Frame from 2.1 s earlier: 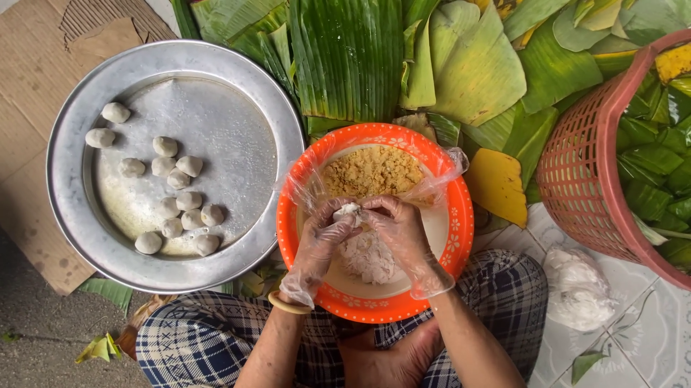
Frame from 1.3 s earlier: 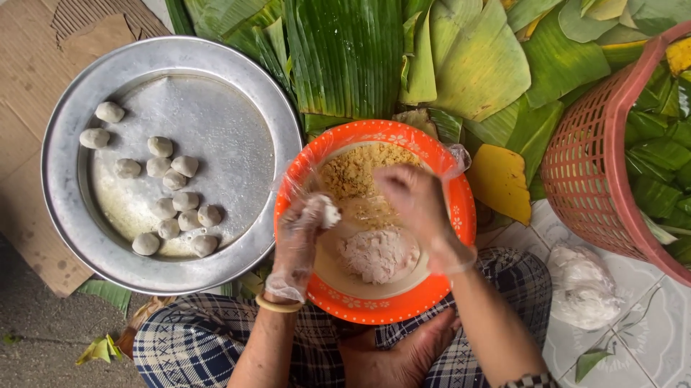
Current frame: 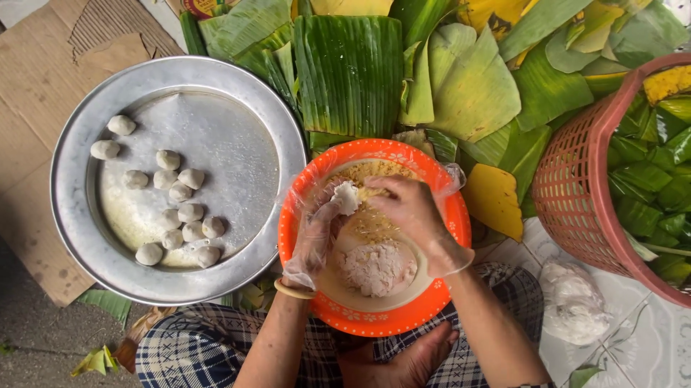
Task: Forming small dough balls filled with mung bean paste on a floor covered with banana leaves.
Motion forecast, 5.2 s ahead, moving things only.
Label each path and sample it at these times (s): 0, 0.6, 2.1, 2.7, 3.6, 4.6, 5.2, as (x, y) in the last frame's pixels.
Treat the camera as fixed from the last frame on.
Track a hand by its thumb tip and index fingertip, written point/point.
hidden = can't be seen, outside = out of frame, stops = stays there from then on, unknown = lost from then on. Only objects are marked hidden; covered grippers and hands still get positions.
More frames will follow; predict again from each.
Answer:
left hand: (345, 199)/(341, 182) (335, 192)/(337, 180) (334, 189)/(341, 177) (335, 197)/(340, 177) (325, 183)/(340, 175) (327, 189)/(333, 179) (338, 195)/(341, 178)
right hand: (372, 204)/(368, 188) (354, 205)/(349, 191) (354, 200)/(356, 175) (337, 202)/(344, 183) (341, 201)/(337, 193) (345, 211)/(344, 181) (341, 206)/(342, 197)

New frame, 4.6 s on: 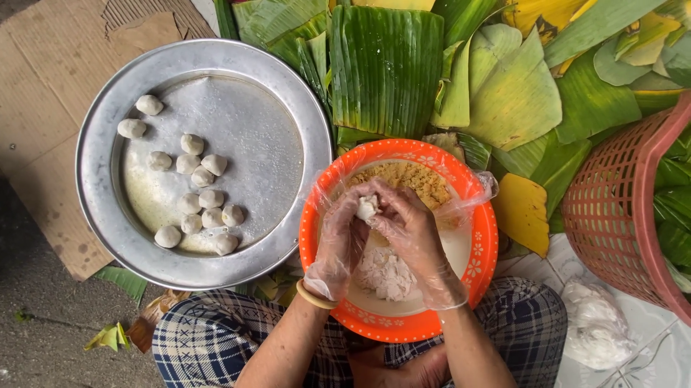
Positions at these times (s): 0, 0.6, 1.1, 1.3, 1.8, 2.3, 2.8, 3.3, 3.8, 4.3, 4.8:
white filled dough ball: (367, 208) (369, 209) (374, 216) (369, 213) (357, 206) (347, 199) (361, 188) (375, 197) (375, 202) hidden hidden
left hand: (355, 194)/(362, 183) (367, 200)/(370, 183) (356, 195)/(378, 181) (336, 199)/(363, 186) (369, 205)/(357, 162) (331, 176)/(354, 171) (346, 191)/(358, 171) (370, 200)/(370, 176) (365, 194)/(371, 182) (374, 197)/(389, 178) (345, 196)/(332, 163)
right hand: (371, 217)/(372, 186) (368, 212)/(370, 203) (386, 232)/(391, 193) (374, 210)/(361, 205) (376, 209)/(357, 200) (423, 286)/(392, 227) (369, 267)/(373, 264) (380, 214)/(386, 202) (386, 211)/(394, 199) (380, 206)/(376, 175) (348, 192)/(331, 185)

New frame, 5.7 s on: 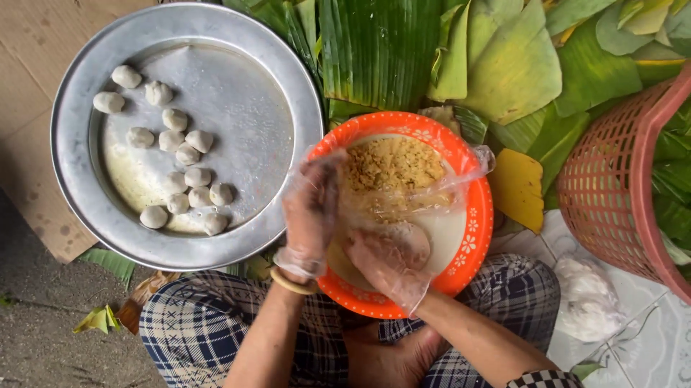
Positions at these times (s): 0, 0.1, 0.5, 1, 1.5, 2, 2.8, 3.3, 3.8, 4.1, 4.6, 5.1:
white filled dough ball: hidden hidden (390, 238) (380, 234) (378, 236) (367, 231) (380, 232) (343, 208) (338, 190) (347, 196) (378, 184) (378, 180)
left hand: (333, 175)/(342, 160) (353, 197)/(363, 188) (402, 249)/(401, 225) (383, 236)/(385, 220) (382, 238)/(388, 223) (373, 230)/(377, 220) (386, 239)/(387, 218) (348, 204)/(347, 186) (346, 195)/(344, 176) (350, 196)/(352, 179) (369, 172)/(378, 166) (369, 176)/(373, 165)
right hand: (376, 247)/(378, 239) (363, 243)/(357, 232) (391, 256)/(393, 225) (407, 249)/(402, 234) (387, 245)/(388, 227) (397, 274)/(388, 260) (396, 231)/(396, 226) (393, 203)/(391, 186) (371, 170)/(383, 160) (386, 182)/(386, 155) (384, 188)/(379, 173) (385, 188)/(383, 174)

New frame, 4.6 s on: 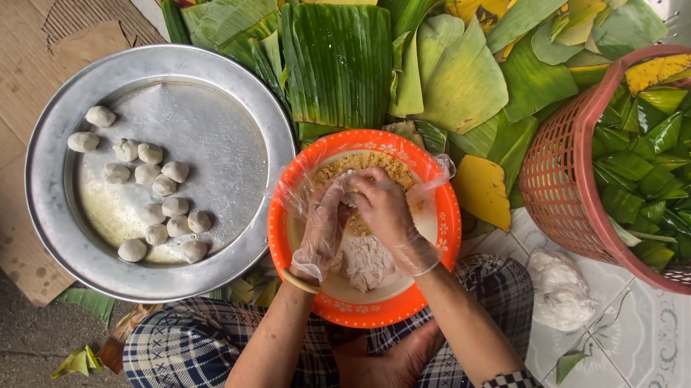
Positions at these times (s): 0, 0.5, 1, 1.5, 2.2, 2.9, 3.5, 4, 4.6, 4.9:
white filled dough ball: (348, 194) (347, 190) (338, 188) (328, 186) (350, 198) (347, 194) (338, 202) (334, 201) (362, 219) (363, 223)
left hand: (338, 183)/(347, 177) (339, 187)/(342, 176) (341, 181)/(335, 168) (323, 179)/(320, 159) (325, 184)/(347, 163) (331, 188)/(342, 170) (341, 197)/(346, 184) (309, 182)/(336, 175) (318, 179)/(310, 157) (338, 193)/(315, 152)
right hand: (354, 197)/(348, 184) (355, 197)/(350, 184) (355, 191)/(353, 186) (377, 200)/(376, 195) (351, 204)/(353, 186) (340, 211)/(346, 182) (347, 210)/(344, 200) (351, 239)/(347, 210) (380, 183)/(363, 208) (345, 217)/(321, 206)

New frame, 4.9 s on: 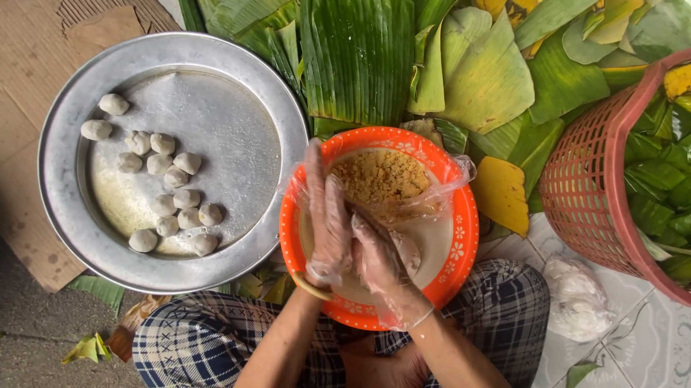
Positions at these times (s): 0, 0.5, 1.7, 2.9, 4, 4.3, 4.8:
white filled dough ball: (374, 223) (377, 231) (159, 165) stops
white filled dough ball: hidden hidden (371, 222) (344, 211) (338, 191) stops
left hand: (350, 195)/(326, 149) (327, 186)/(330, 147) (367, 222)/(371, 203) (349, 206)/(344, 190) (331, 193)/(328, 175) (327, 191)/(331, 180) (341, 188)/(340, 174)
right hand: (355, 217)/(331, 205) (390, 193)/(365, 221) (363, 226)/(366, 215) (367, 232)/(370, 215) (364, 197)/(361, 182) (352, 206)/(342, 186) (351, 202)/(360, 169)

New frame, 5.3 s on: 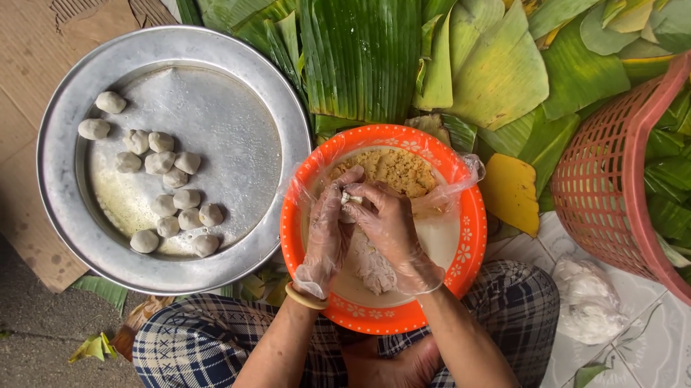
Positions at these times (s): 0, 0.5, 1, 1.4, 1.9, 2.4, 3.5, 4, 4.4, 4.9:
white filled dough ball: (160, 162) (160, 162) (160, 162) (160, 162) (160, 162) (160, 162) (160, 162) (155, 162) (109, 163) (113, 197)
white filled dough ball: (351, 198) (343, 198) (356, 196) (353, 202) (329, 197) hidden hidden (229, 132) stops
left hand: (336, 191)/(354, 176) (331, 190)/(340, 178) (347, 190)/(356, 173) (343, 192)/(348, 187) (326, 187)/(331, 181) (329, 194)/(361, 179) (248, 155)/(258, 129) (164, 153)/(159, 148) (127, 153)/(112, 134) (359, 247)/(370, 229)
right hand: (344, 206)/(344, 194) (351, 207)/(352, 186) (355, 202)/(354, 193) (352, 213)/(351, 200) (365, 224)/(363, 215) (373, 202)/(360, 195) (383, 185)/(356, 148) (333, 254)/(326, 241) (366, 255)/(361, 249) (376, 230)/(377, 241)

